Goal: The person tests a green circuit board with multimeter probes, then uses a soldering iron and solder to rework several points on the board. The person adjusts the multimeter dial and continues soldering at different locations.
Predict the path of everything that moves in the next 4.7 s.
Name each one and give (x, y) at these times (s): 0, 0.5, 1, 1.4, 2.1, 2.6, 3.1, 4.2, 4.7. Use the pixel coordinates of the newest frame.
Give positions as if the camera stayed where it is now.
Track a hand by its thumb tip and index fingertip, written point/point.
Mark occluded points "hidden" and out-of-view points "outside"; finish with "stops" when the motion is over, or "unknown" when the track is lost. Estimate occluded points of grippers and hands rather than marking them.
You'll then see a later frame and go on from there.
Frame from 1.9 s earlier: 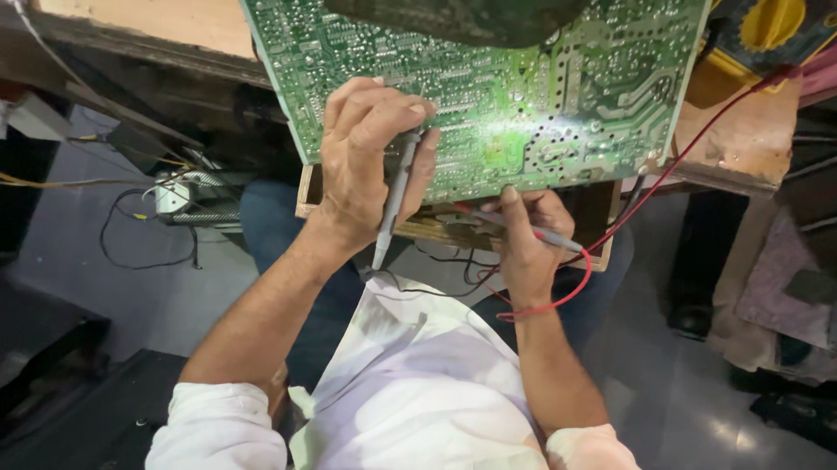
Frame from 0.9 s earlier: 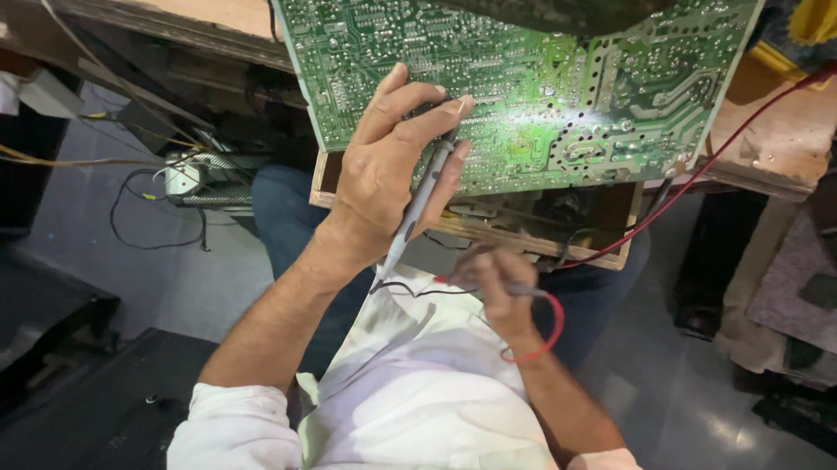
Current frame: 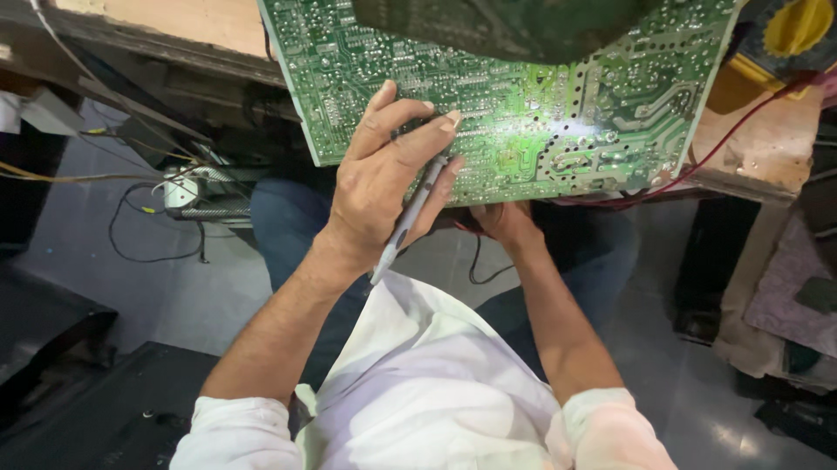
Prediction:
grey multimeter probe with black lead: (411, 215) (415, 209) (410, 209) (416, 211) (426, 203) (429, 197) (435, 195) (439, 188) (437, 156)
grey multimeter probe with red tip: (517, 258) (536, 263) (509, 289) (545, 281) (573, 228) (568, 198) (554, 220) (611, 149) (557, 154)
left hand: (455, 158)/(452, 125) (459, 155)/(457, 120) (456, 150)/(448, 119) (457, 149)/(451, 126) (459, 151)/(450, 136) (473, 142)/(469, 117) (482, 140)/(478, 115) (483, 130)/(481, 102) (490, 91)/(488, 51)
right hand: (458, 175)/(456, 148) (532, 251)/(509, 235) (530, 301)/(498, 262) (571, 293)/(538, 253) (554, 212)/(569, 189) (561, 185)/(555, 146) (537, 176)/(550, 168) (591, 109)/(605, 92) (540, 107)/(555, 97)

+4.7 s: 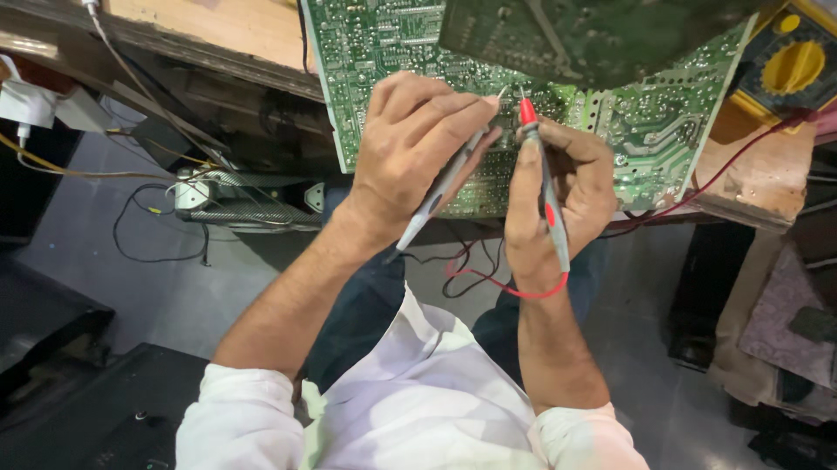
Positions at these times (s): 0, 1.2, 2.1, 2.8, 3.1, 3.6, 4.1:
grey multimeter probe with black lead: (442, 184) (440, 152) (413, 163) (332, 137) (302, 125) (301, 118) (302, 113)
grey multimeter probe with red tip: (547, 187) (532, 192) (527, 192) (818, 179) (786, 85) hidden hidden
left hand: (490, 131)/(490, 101) (484, 101)/(486, 79) (464, 102)/(455, 78) (370, 79)/(357, 54) (344, 70)/(336, 46) (349, 65)/(340, 39) (350, 60)/(341, 35)
right hand: (533, 146)/(546, 139) (513, 150)/(532, 138) (510, 151)/(525, 138) outside (766, 80)/(794, 38) (711, 42)/outside (695, 39)/outside

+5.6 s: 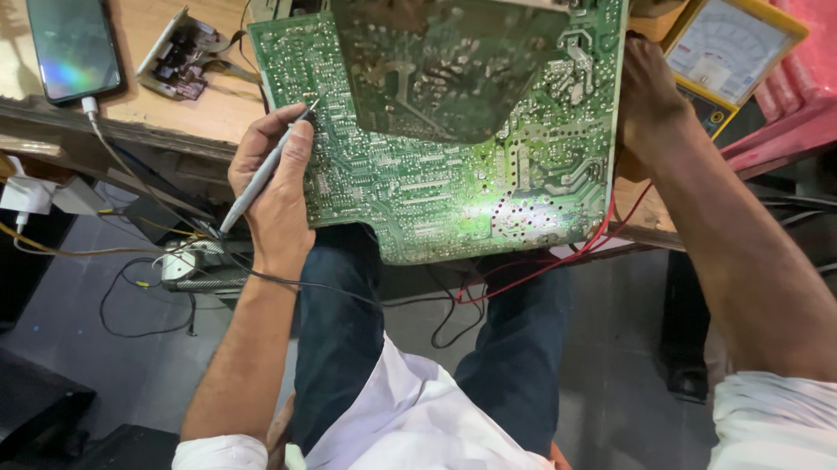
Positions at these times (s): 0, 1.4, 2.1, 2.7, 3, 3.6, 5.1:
grey multimeter probe with black lead: (263, 174) (260, 172) (261, 169) (283, 187) (327, 217) (350, 234) (347, 260)
grey multimeter probe with red tip: hidden (739, 135) (629, 243) (630, 228) (630, 232) (633, 245) (647, 273)
large green circuit board: (445, 144) (447, 140) (456, 138) (459, 135) (451, 135) (460, 124) (453, 115)
left hand: (304, 129)/(299, 109) (301, 126)/(298, 107) (304, 117)/(302, 98) (315, 123)/(303, 101) (360, 158)/(341, 139) (374, 179)/(360, 154) (365, 210)/(361, 197)
right hand: (603, 89)/(588, 64) (689, 94)/(711, 74) (586, 235)/(618, 210) (584, 221)/(617, 200) (588, 224)/(620, 200) (589, 235)/(623, 216) (636, 248)/(648, 230)

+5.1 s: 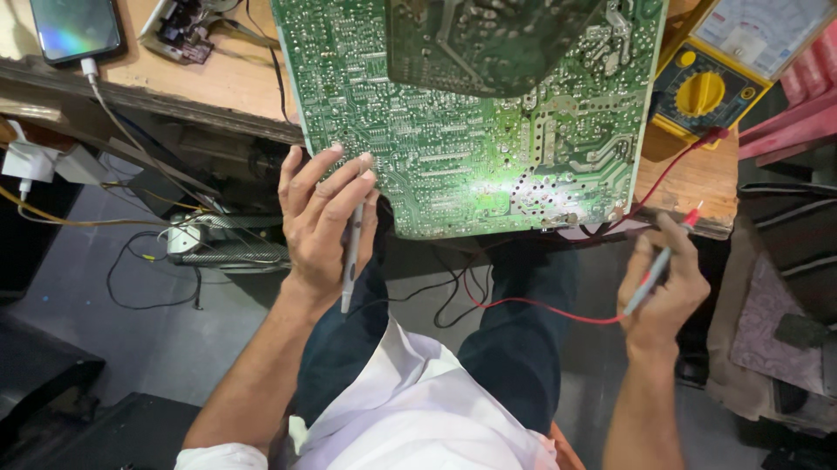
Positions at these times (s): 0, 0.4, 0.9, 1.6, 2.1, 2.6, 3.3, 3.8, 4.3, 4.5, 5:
grey multimeter probe with black lead: (353, 242) (376, 262) (393, 262) (389, 259) (387, 259) (380, 265) (297, 284) hidden hidden hidden hidden
grey multimeter probe with red tip: (659, 264) (655, 266) (574, 182) (567, 166) (567, 164) (534, 231) (588, 323) (582, 301) (552, 309) (549, 309) (568, 319)
left hand: (372, 191)/(368, 177) (396, 208)/(397, 195) (411, 213)/(414, 198) (412, 210)/(414, 193) (408, 211)/(413, 192) (400, 211)/(402, 194) (296, 261)/(299, 231) unknown
right hand: (649, 239)/(663, 220) (641, 243)/(643, 200) (543, 136)/(562, 121) (540, 127)/(552, 114) (536, 125)/(550, 113) (513, 187)/(528, 172) (571, 313)/(575, 297) (595, 306)/(597, 283) (506, 319)/(501, 297) (498, 317)/(493, 296) (399, 320)/(392, 295)

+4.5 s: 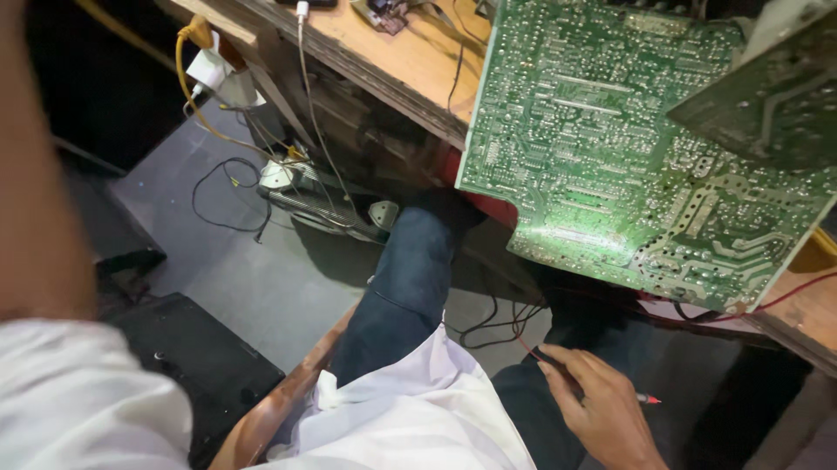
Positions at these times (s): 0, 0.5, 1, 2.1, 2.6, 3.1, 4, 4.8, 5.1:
grey multimeter probe with red tip: (608, 386) (665, 423) stops
yellow-handled soldering iron: hidden (112, 250) (472, 357) outside (753, 429) (726, 399) (682, 381) stops
solder spool with red and white label: hidden hidden hidden hidden hidden (352, 3) (558, 327) stops
left hand: (302, 127)/(282, 108) (257, 258)/(243, 244) (485, 440)/(478, 407) unknown
right hand: (545, 371)/(546, 349) (462, 337)/(468, 312) (484, 380)/(495, 390) outside/(785, 438) outside/(772, 438) (787, 447)/(752, 412) (728, 403)/(697, 383) stops

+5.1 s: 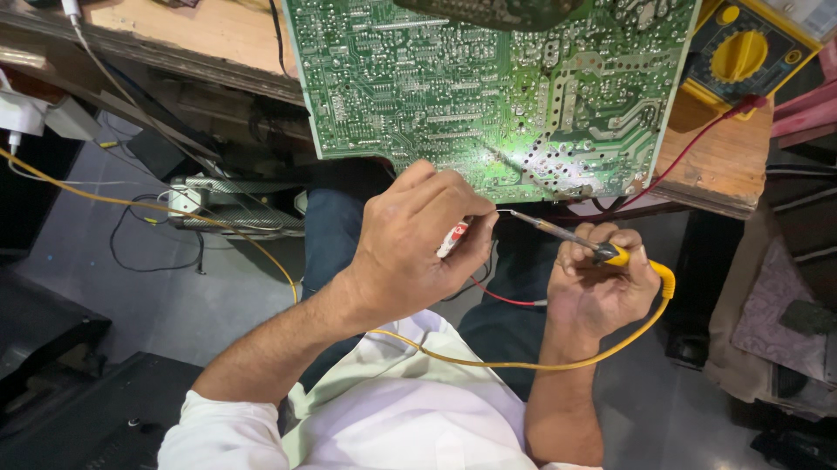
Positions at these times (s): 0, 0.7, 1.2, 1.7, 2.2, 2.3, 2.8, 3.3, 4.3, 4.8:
yellow-handled soldering iron: (605, 251) (603, 249) (604, 250) (731, 289) (734, 282) (740, 291) (749, 290) (758, 279) (550, 272) (511, 262)
solder spool with red and white label: (452, 239) (452, 238) (448, 238) (366, 230) (341, 226) (337, 225) (332, 229) (347, 225) (337, 201) (353, 202)
left hand: (489, 217)/(483, 214) (487, 217)/(483, 211) (485, 218)/(481, 212) (400, 203)/(392, 202) (372, 200)/(364, 197) (370, 199)/(360, 196) (364, 201)/(355, 196) (381, 198)/(369, 193) (368, 175)/(351, 163) (378, 173)/(364, 167)
right hand: (646, 256)/(613, 249) (643, 253)/(612, 247) (646, 255)/(614, 248) (756, 304)/(740, 288) (759, 303)/(738, 283) (765, 311)/(741, 290) (788, 321)/(750, 297) (793, 304)/(754, 284) (569, 296)/(577, 279) (520, 278)/(530, 263)

